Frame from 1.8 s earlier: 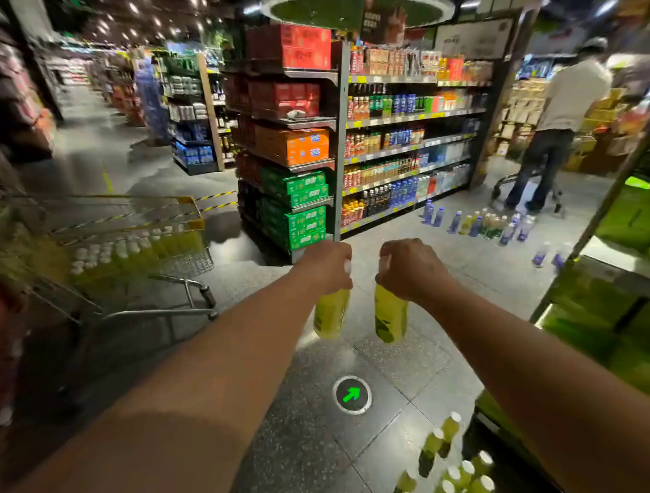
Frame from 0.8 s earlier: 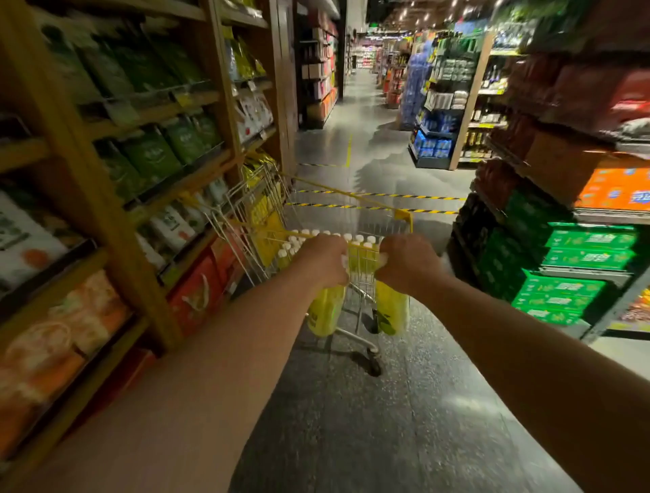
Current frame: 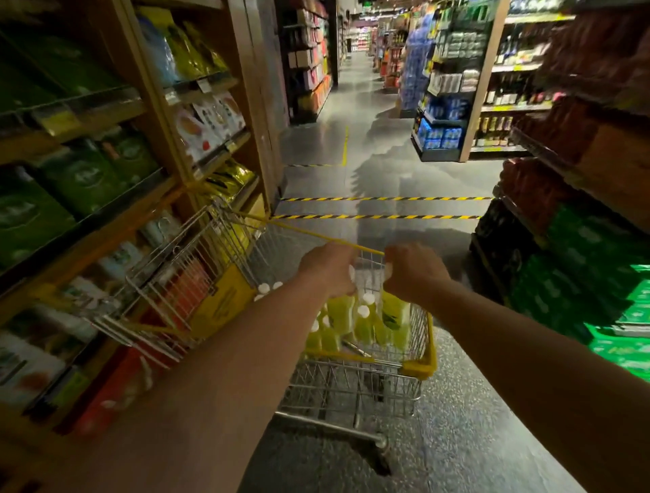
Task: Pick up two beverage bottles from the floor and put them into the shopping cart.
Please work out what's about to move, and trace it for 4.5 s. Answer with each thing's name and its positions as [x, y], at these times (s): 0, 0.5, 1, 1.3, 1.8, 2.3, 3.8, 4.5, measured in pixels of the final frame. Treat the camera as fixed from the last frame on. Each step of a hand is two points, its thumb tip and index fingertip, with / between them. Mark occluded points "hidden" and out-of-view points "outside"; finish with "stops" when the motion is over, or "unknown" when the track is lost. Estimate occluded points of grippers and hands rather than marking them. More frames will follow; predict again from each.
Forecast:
yellow-green drink bottle with white cap: [341, 308] [348, 316] [343, 324] [343, 327] [342, 327] [341, 311] hidden hidden
yellow-green drink bottle with white cap: [395, 306] [371, 312] [359, 328] [360, 329] [358, 330] [356, 315] hidden hidden
left hand: [357, 288]/[353, 262] [348, 308]/[354, 302] [347, 321]/[352, 315] [348, 324]/[351, 319] [344, 326]/[348, 319] [337, 283]/[333, 276] unknown
right hand: [392, 279]/[386, 264] [376, 306]/[374, 298] [361, 329]/[362, 320] [365, 328]/[361, 321] [363, 330]/[361, 320] [351, 284]/[352, 279] unknown

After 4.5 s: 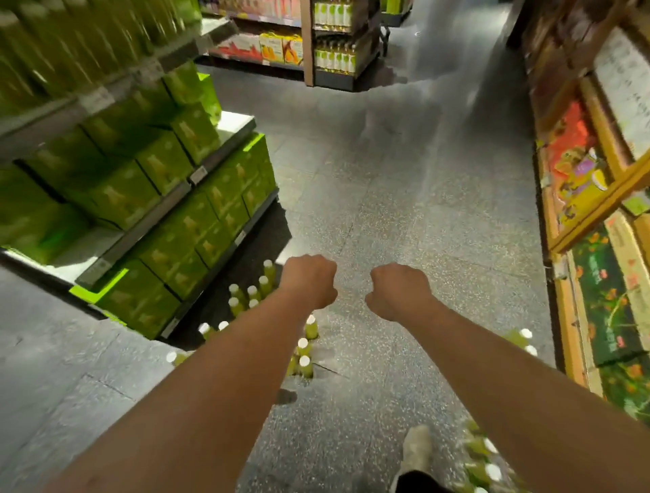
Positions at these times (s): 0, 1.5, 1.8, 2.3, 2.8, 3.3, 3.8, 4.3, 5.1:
yellow-green drink bottle with white cap: hidden [286, 285] [286, 285] [287, 284] [278, 258] [284, 275] outside hidden hidden
yellow-green drink bottle with white cap: hidden hidden hidden hidden hidden [310, 285] outside hidden hidden
yellow-green drink bottle with white cap: hidden [299, 287] [300, 290] [297, 277] [284, 250] [275, 237] outside hidden hidden
left hand: [332, 280]/[328, 271] [290, 290]/[272, 286] [287, 289]/[275, 283] [287, 286]/[280, 279] [281, 262]/[270, 257] [268, 277]/[241, 280] outside unknown
right hand: [375, 287]/[377, 284] [295, 288]/[286, 282] [291, 286]/[288, 285] [293, 276]/[287, 275] [282, 249]/[272, 249] [260, 250]/[240, 253] outside unknown

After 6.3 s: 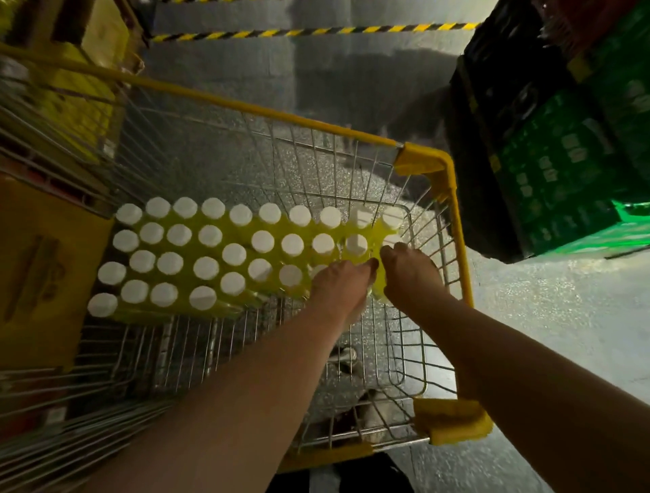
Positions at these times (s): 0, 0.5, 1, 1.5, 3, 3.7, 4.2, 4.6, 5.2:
yellow-green drink bottle with white cap: hidden hidden hidden [374, 319] [373, 416] hidden hidden hidden hidden
yellow-green drink bottle with white cap: [383, 282] [380, 282] [382, 283] [390, 283] [416, 380] hidden hidden hidden hidden
left hand: [370, 272]/[365, 267] [365, 273]/[357, 271] [357, 286]/[363, 250] [380, 310]/[375, 281] [134, 329]/[85, 292] unknown
right hand: [396, 273]/[385, 257] [387, 269]/[379, 264] [397, 287]/[387, 252] [401, 275]/[402, 260] [216, 303]/[204, 260] unknown

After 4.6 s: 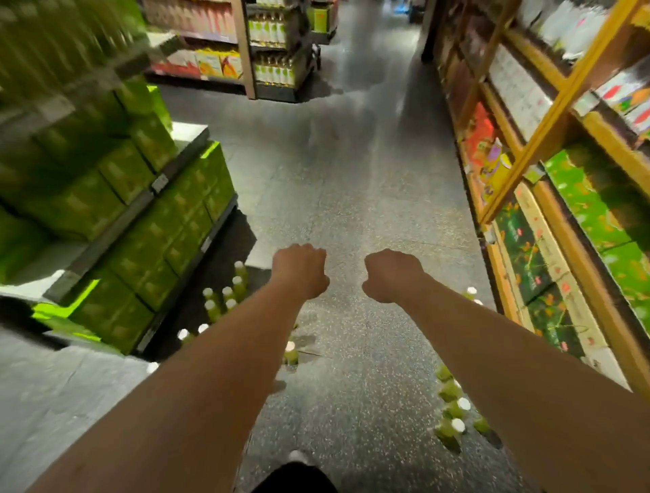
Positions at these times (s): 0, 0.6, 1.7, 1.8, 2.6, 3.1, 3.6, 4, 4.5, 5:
yellow-green drink bottle with white cap: hidden hidden [229, 255] [229, 255] [226, 248] [213, 192] [296, 198] [474, 293] outside hidden
yellow-green drink bottle with white cap: hidden hidden [230, 246] [230, 246] [228, 243] [209, 184] [250, 178] [373, 280] outside hidden
left hand: [325, 270]/[319, 256] [251, 194]/[243, 193] [228, 245]/[217, 248] [232, 256]/[220, 257] [228, 251]/[218, 251] [212, 193]/[198, 196] [282, 195]/[262, 207] [454, 301]/[462, 330] unknown
right hand: [372, 277]/[373, 275] [288, 189]/[287, 186] [233, 231]/[228, 232] [235, 242]/[227, 243] [228, 240]/[219, 241] [200, 174]/[194, 177] [242, 170]/[225, 177] [384, 282]/[377, 313] unknown

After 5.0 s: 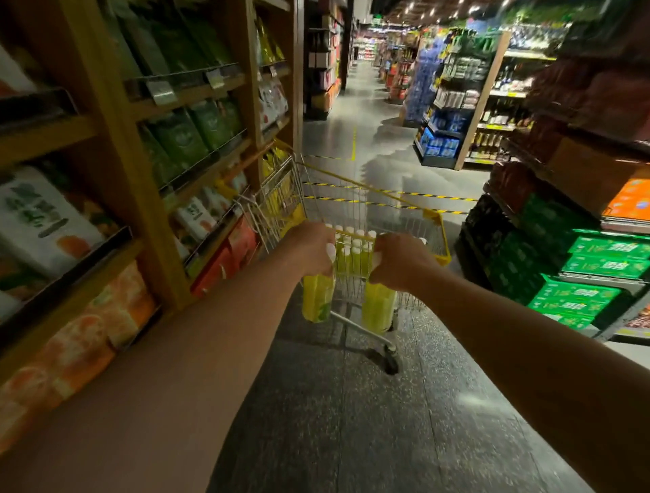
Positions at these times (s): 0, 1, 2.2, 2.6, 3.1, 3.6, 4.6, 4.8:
yellow-green drink bottle with white cap: [318, 292] [305, 222] [304, 263] [305, 266] [308, 233] hidden hidden hidden
yellow-green drink bottle with white cap: [379, 302] [323, 224] [314, 264] [314, 262] [317, 234] hidden hidden hidden
left hand: [334, 274]/[331, 243] [310, 212]/[311, 211] [306, 254]/[310, 249] [304, 258]/[307, 253] [303, 212]/[300, 211] [238, 217]/[230, 217] unknown
right hand: [375, 278]/[374, 256] [323, 215]/[322, 210] [315, 258]/[314, 253] [314, 258]/[314, 249] [318, 214]/[319, 211] [260, 208]/[261, 205] outside unknown

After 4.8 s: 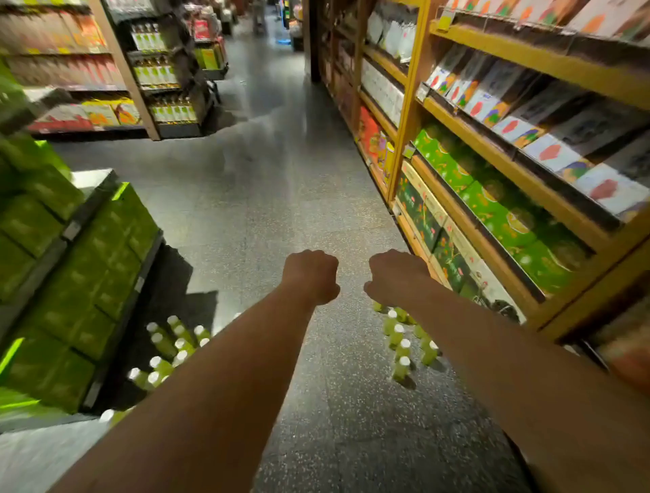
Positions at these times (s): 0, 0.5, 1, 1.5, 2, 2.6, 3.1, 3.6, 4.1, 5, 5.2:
yellow-green drink bottle with white cap: hidden hidden hidden [214, 339] [214, 339] [200, 328] [140, 261] [113, 277] outside hidden hidden
yellow-green drink bottle with white cap: hidden hidden [236, 333] [236, 333] [236, 333] [219, 329] [154, 270] [106, 277] outside hidden hidden
left hand: [334, 279]/[330, 270] [246, 248]/[240, 245] [196, 266]/[190, 268] [179, 276]/[177, 276] [201, 333]/[191, 332] [197, 331]/[191, 327] [148, 263]/[135, 263] [99, 274]/[69, 289] outside unknown
right hand: [369, 279]/[375, 273] [277, 234]/[279, 233] [222, 246]/[221, 245] [202, 258]/[202, 260] [213, 323]/[207, 319] [208, 317]/[203, 318] [144, 252]/[139, 251] [69, 263]/[63, 269] outside unknown

